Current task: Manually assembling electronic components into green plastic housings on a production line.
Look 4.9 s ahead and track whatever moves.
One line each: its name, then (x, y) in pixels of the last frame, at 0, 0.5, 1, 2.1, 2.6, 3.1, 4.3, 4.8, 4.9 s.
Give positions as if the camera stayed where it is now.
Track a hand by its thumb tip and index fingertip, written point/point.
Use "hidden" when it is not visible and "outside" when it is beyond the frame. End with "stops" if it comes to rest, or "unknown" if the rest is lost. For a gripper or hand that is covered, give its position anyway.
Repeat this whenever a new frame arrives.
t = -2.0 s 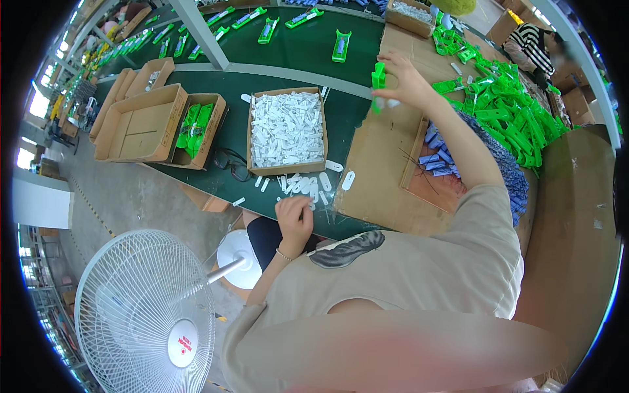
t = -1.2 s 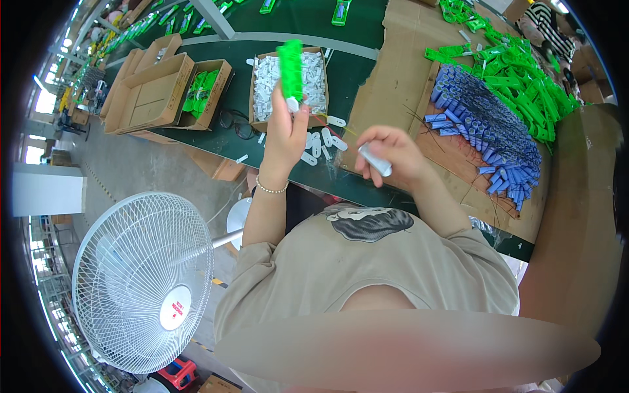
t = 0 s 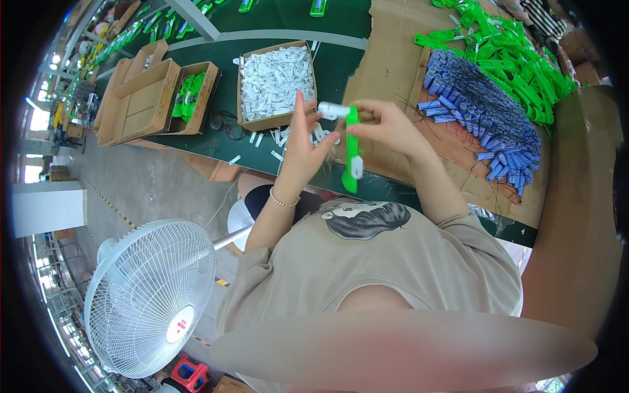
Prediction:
green plastic housing with wired white part: (352, 149) (344, 176) (331, 118) (343, 140) (338, 133) (332, 143) (283, 102) (319, 123) (331, 128)
blue battery with wires: hidden hidden hidden (424, 107) (348, 130) (339, 140) (287, 100) (320, 115) (334, 120)
small white plastic strip: hidden hidden hidden hidden hidden hidden (301, 113) (332, 92) (327, 97)
left hand: (338, 138)/(323, 100) (342, 149)/(346, 117) (340, 144)/(332, 119) (350, 153)/(354, 134) (348, 152)/(343, 125) (331, 160)/(327, 137) (295, 118)/(280, 103) (323, 130)/(317, 117) (331, 134)/(330, 122)
right hand: (351, 127)/(347, 112) (351, 132)/(334, 132) (349, 128)/(347, 127) (429, 108)/(424, 101) (353, 129)/(354, 115) (324, 132)/(319, 114) (311, 114)/(310, 113) (342, 97)/(341, 102) (338, 102)/(341, 106)

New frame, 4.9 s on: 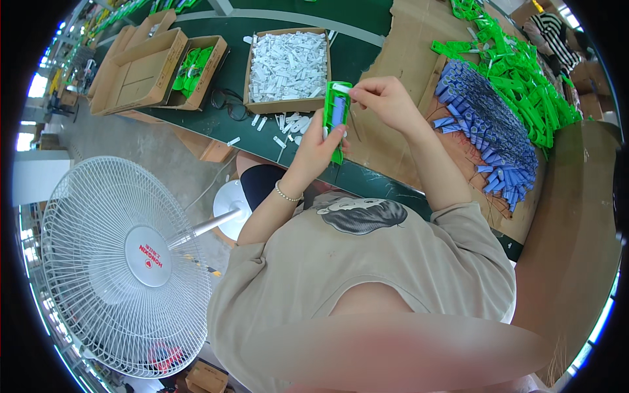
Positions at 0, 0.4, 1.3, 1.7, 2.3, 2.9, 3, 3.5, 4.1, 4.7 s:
green plastic housing with wired white part: (336, 120) (349, 132) (361, 1) stops
blue battery with wires: (338, 112) (344, 126) outside outside outside hidden hidden hidden hidden hidden
small white plastic strip: (342, 88) (355, 106) hidden hidden hidden hidden hidden hidden hidden hidden
green plastic housing with wired white part: hidden hidden hidden (471, 31) (379, 67) (329, 63) (330, 63) (337, 75) (376, 108) (380, 121)
left hand: (341, 126)/(340, 114) (353, 143)/(354, 132) (323, 170)/(327, 160) (328, 164)/(332, 152) (379, 112)/(380, 76) (334, 96)/(333, 70) (335, 97)/(334, 73) (343, 108)/(339, 78) (366, 138)/(371, 113) (376, 144)/(365, 104)
right hand: (353, 95)/(354, 100) (363, 102)/(372, 103) (405, 19)/(407, 22) (473, 43)/(476, 27) (381, 120)/(389, 66) (383, 154)/(375, 144) (388, 146)/(384, 142) (417, 107)/(414, 101) (407, 98)/(403, 97) (390, 114)/(391, 95)

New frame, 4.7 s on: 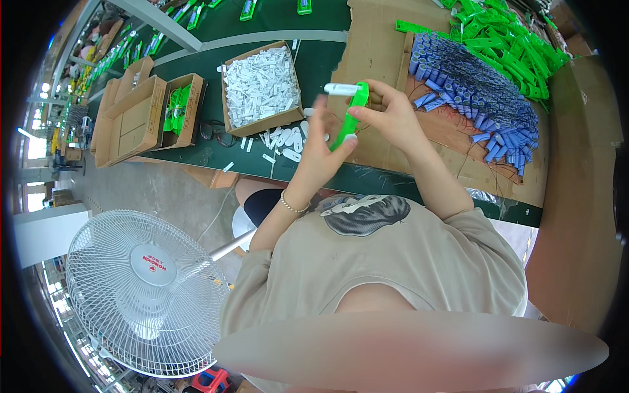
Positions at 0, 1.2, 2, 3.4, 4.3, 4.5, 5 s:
green plastic housing with wired white part: (352, 116) (327, 115) (329, 120) (310, 130) (271, 158) (272, 157) (260, 138)
blue battery with wires: hidden (425, 100) (425, 101) (305, 127) (263, 153) (264, 151) (250, 132)
left hand: (354, 139)/(336, 104) (334, 134)/(324, 107) (337, 135)/(336, 116) (322, 145)/(311, 123) (280, 161)/(277, 154) (280, 160)/(279, 152) (266, 139)/(263, 130)
right hand: (357, 107)/(356, 88) (339, 137)/(341, 140) (428, 104)/(425, 97) (313, 114)/(315, 93) (290, 85)/(284, 83) (285, 80)/(276, 74) (279, 77)/(270, 70)

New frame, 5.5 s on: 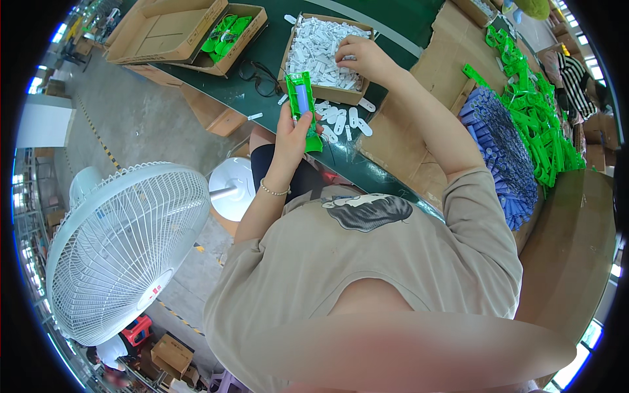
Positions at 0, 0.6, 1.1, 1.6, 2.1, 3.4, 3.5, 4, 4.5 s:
green plastic housing with wired white part: (303, 110) (330, 97) (361, 111) (374, 123) (389, 77) (408, 8) stops
blue battery with wires: (302, 99) (324, 99) (358, 107) (372, 123) (393, 74) (409, 9) stops
small white plastic strip: (341, 62) (364, 124) (404, 91) (381, 101) hidden hidden hidden hidden hidden
green plastic housing: hidden hidden hidden hidden hidden (458, 77) (446, 114) (460, 125) (549, 82)
left hand: (309, 113)/(307, 102) (355, 126)/(340, 95) (368, 127)/(363, 107) (368, 141)/(367, 122) (351, 140)/(349, 115) (388, 134)/(386, 102) (406, 135)/(407, 103) (411, 146)/(417, 121) (393, 160)/(402, 145)
right hand: (342, 66)/(338, 63) (371, 132)/(375, 121) (398, 99)/(393, 90) (388, 104)/(393, 100) (413, 65)/(405, 65) (470, 76)/(469, 69) (468, 106)/(468, 96) (481, 130)/(472, 118) (539, 73)/(539, 81)

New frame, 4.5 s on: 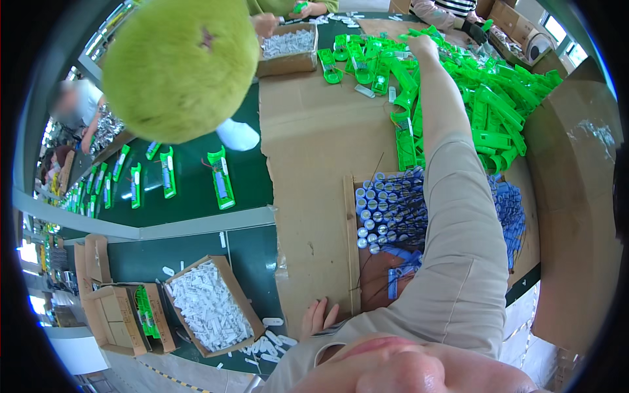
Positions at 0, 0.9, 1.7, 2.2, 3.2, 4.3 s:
green plastic housing: hidden (319, 125) (309, 135) (353, 138) (353, 138) hidden
left hand: (340, 320)/(336, 305) (350, 321)/(335, 300) (349, 318)/(336, 296) (347, 318)/(335, 297) (341, 322)/(330, 301) (311, 322)/(294, 300)
right hand: (404, 39)/(412, 45) (440, 78)/(434, 75) (320, 135)/(301, 123) (474, 66)/(488, 70) (453, 93)/(455, 87) (440, 251)/(412, 242)

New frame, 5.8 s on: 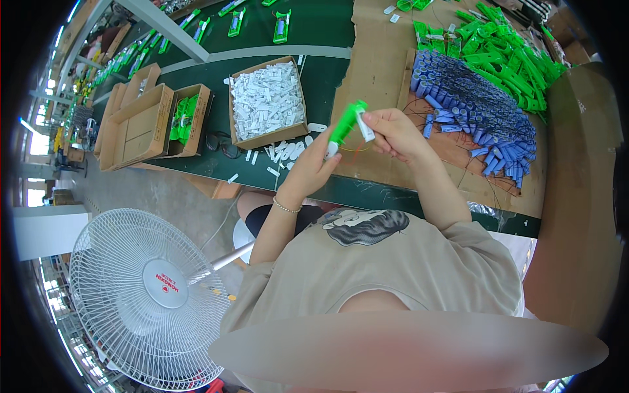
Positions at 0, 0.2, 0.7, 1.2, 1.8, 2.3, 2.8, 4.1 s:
green plastic housing with wired white part: (345, 126) (350, 128) (351, 144) (344, 140) (346, 144) (357, 149) (362, 170) (335, 128)
left hand: (340, 157)/(336, 126) (343, 161)/(341, 128) (345, 156)/(358, 144) (338, 152)/(350, 142) (344, 157)/(349, 141) (358, 169)/(362, 146) (343, 152)/(336, 126) (340, 154)/(331, 130)
right hand: (366, 114)/(366, 134) (372, 122)/(370, 136) (370, 120)/(376, 102) (362, 146)/(358, 115) (377, 120)/(374, 107) (370, 119)/(367, 102) (354, 164)/(347, 124) (348, 141)/(350, 141)

